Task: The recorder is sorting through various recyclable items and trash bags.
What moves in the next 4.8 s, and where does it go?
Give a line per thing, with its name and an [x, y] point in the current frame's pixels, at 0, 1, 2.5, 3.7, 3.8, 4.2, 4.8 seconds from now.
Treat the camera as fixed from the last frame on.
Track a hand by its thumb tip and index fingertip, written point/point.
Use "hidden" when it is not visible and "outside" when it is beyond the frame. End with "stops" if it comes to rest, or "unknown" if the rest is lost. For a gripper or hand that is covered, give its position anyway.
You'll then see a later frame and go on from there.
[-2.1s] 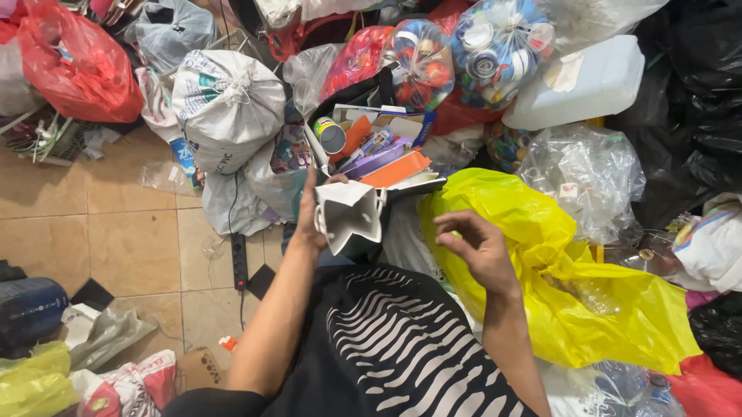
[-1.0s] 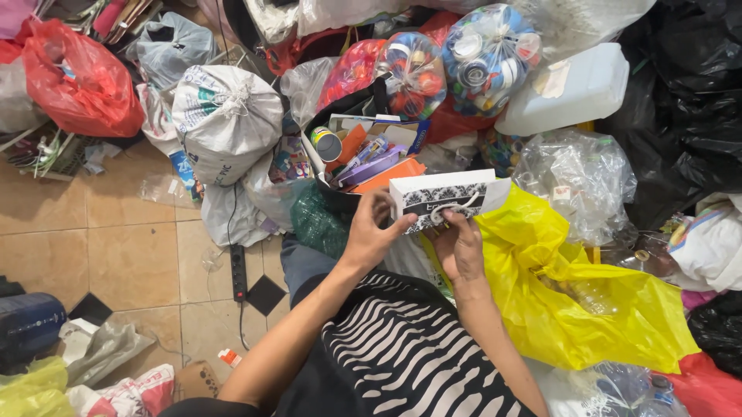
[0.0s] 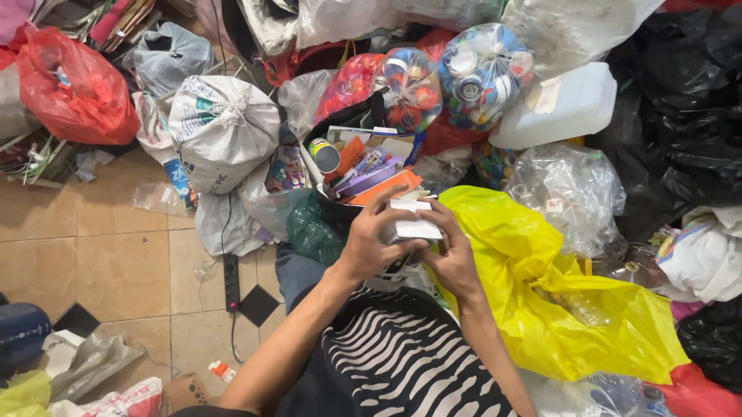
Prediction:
black-and-white patterned paper gift bag: [410, 222] [403, 220] [388, 211] [372, 205] stops
yellow-and-white flattened carton: hidden hidden hidden hidden hidden [304, 206] [301, 224]
flattened white paper cup: hidden hidden hidden hidden hidden [305, 188] [275, 185]
left hand: [422, 246]/[415, 215] [421, 242]/[391, 182] [284, 238]/[276, 232] [313, 204]/[312, 203] [314, 206]/[312, 206] [300, 196]/[296, 193] [256, 182]/[268, 181]
right hand: [411, 248]/[419, 212] [425, 239]/[422, 216] [400, 203]/[396, 187] [296, 246]/[301, 236] [301, 251]/[306, 242] [302, 242]/[306, 236] [271, 222]/[291, 194]

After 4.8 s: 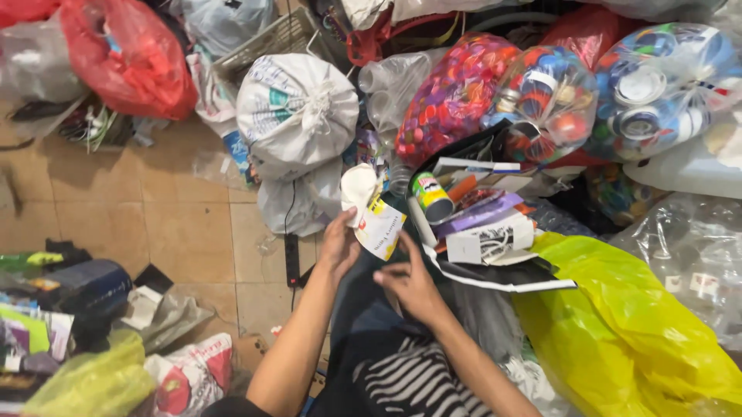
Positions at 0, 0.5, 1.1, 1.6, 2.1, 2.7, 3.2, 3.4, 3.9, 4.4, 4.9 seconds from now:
yellow-and-white flattened carton: [379, 227] [465, 233] [488, 232] [463, 197] stops
flattened white paper cup: [358, 186] [352, 243] [361, 237] [379, 261] [356, 254] [312, 53] hidden hidden hidden hidden hidden
red plastic ring handle: hidden hidden hidden hidden hidden hidden hidden hidden hidden [349, 189] [328, 191]
left hand: [352, 209]/[364, 203] [359, 272]/[364, 265] [369, 273]/[353, 260] [356, 286]/[367, 278] [335, 250]/[332, 247] [348, 202]/[346, 197] [341, 183]/[337, 182] [334, 190]/[330, 195] [335, 191]/[330, 193] [330, 175]/[326, 167] [306, 174]/[306, 173]
right hand: [377, 277]/[398, 236] [483, 277]/[486, 250] [494, 316]/[485, 286] [436, 332]/[428, 304] [400, 329]/[396, 303] [351, 290]/[355, 272] [349, 262]/[353, 257] [359, 267]/[364, 261] [363, 273]/[367, 270] [362, 276]/[366, 271] [330, 276]/[333, 251]

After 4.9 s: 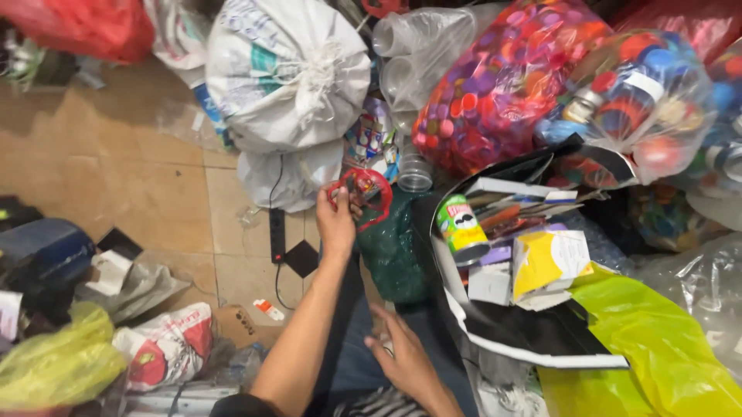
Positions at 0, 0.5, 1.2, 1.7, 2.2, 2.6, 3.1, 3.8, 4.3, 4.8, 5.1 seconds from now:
red plastic ring handle: [362, 197] [403, 313] [537, 337] [579, 349] [569, 332] [593, 313] [509, 200] stops
left hand: [342, 189]/[342, 185] [378, 344]/[383, 321] outside outside outside outside/[567, 361] [502, 395]/[486, 344] [418, 297]/[417, 277] [387, 143]/[386, 144] [387, 159]/[382, 149] [367, 149]/[378, 136]
right hand: [369, 340]/[374, 305] [437, 384]/[426, 353] outside outside outside outside [606, 366]/[598, 348] [471, 354]/[467, 340] [399, 249]/[398, 244] [393, 221]/[392, 219] [399, 243]/[399, 240]

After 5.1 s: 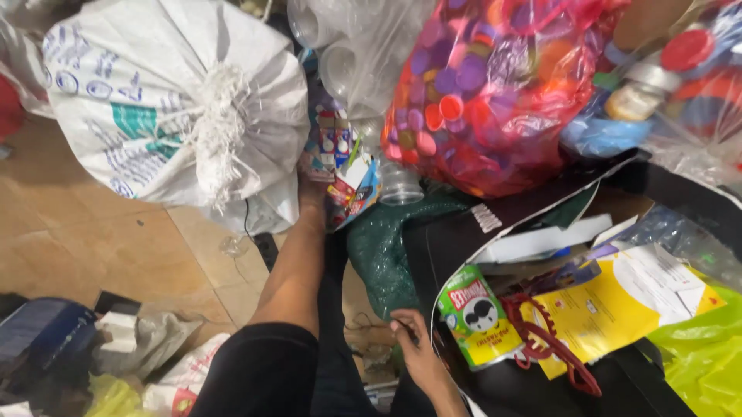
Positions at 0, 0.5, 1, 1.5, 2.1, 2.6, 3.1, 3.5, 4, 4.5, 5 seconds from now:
crushed clear plastic bottle: hidden hidden [314, 383] outside outside outside outside outside outside outside outside
left hand: [321, 179]/[330, 156] [326, 198]/[329, 170] [324, 414]/[307, 385] outside outside outside outside outside outside outside outside
right hand: [394, 326]/[393, 317] [390, 339]/[388, 331] outside outside outside outside outside outside outside outside outside

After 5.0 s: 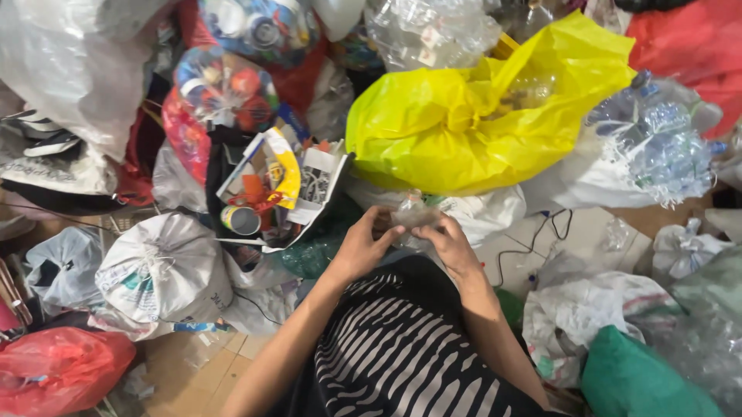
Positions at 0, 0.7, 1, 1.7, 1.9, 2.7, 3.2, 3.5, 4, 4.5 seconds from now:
crushed clear plastic bottle: [413, 215] [529, 96] [513, 132] hidden hidden hidden hidden hidden hidden hidden
left hand: [402, 229]/[394, 211] [432, 203]/[418, 187] [426, 200]/[407, 184] [359, 212]/[338, 200] [307, 242]/[287, 234] [231, 289]/[220, 279] [228, 297]/[230, 294] [222, 302]/[216, 297] [226, 314]/[219, 310] [230, 318]/[226, 318]
right hand: [421, 229]/[415, 219] [542, 102]/[543, 81] [514, 134]/[520, 124] [450, 127]/[455, 107] [343, 184]/[335, 169] [236, 287]/[232, 280] [248, 264]/[247, 257] [242, 266]/[239, 258] [256, 255]/[247, 248] [238, 241]/[240, 237]

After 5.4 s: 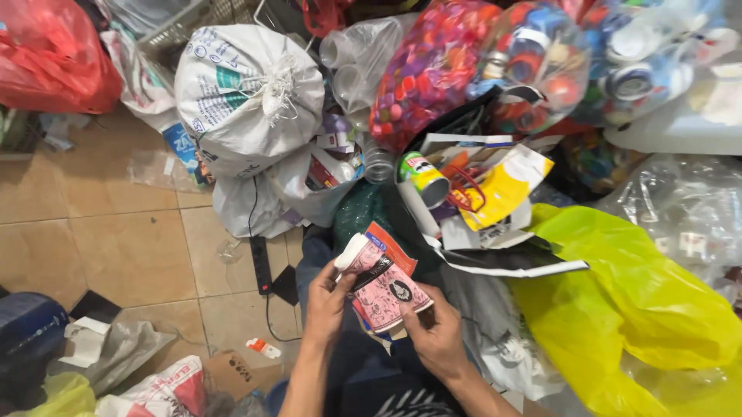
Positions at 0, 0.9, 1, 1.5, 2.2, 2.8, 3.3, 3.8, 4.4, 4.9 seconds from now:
flattened pink paper cup: [381, 284] [508, 333] [490, 307] [432, 239] [557, 218] [565, 177] [641, 213] [569, 232] [679, 235] [582, 279]
blue and purple flattened carton: [385, 336] [470, 406] [476, 393] [500, 273] [493, 245] [486, 218] [532, 184] [522, 174] [522, 174] hidden
orange-and-white flattened carton: [392, 247] [548, 289] [518, 260] [464, 189] [606, 137] [506, 201] [594, 208] [520, 250] [529, 222] [554, 207]
left hand: [353, 274]/[355, 257] [476, 310]/[476, 275] [451, 287]/[453, 257] [410, 240]/[437, 212] [481, 200]/[491, 154] [485, 193]/[484, 148] [494, 212]/[506, 171] [547, 239]/[537, 209] [513, 208]/[492, 164] [586, 291]/[639, 206]
right hand: [403, 307]/[406, 286] [582, 345]/[552, 314] [545, 353]/[526, 308] [539, 278]/[526, 252] [691, 248]/[644, 198] [643, 200]/[646, 172] [679, 263]/[683, 246] [639, 270]/[636, 242] [663, 293]/[668, 263] [578, 314]/[642, 261]

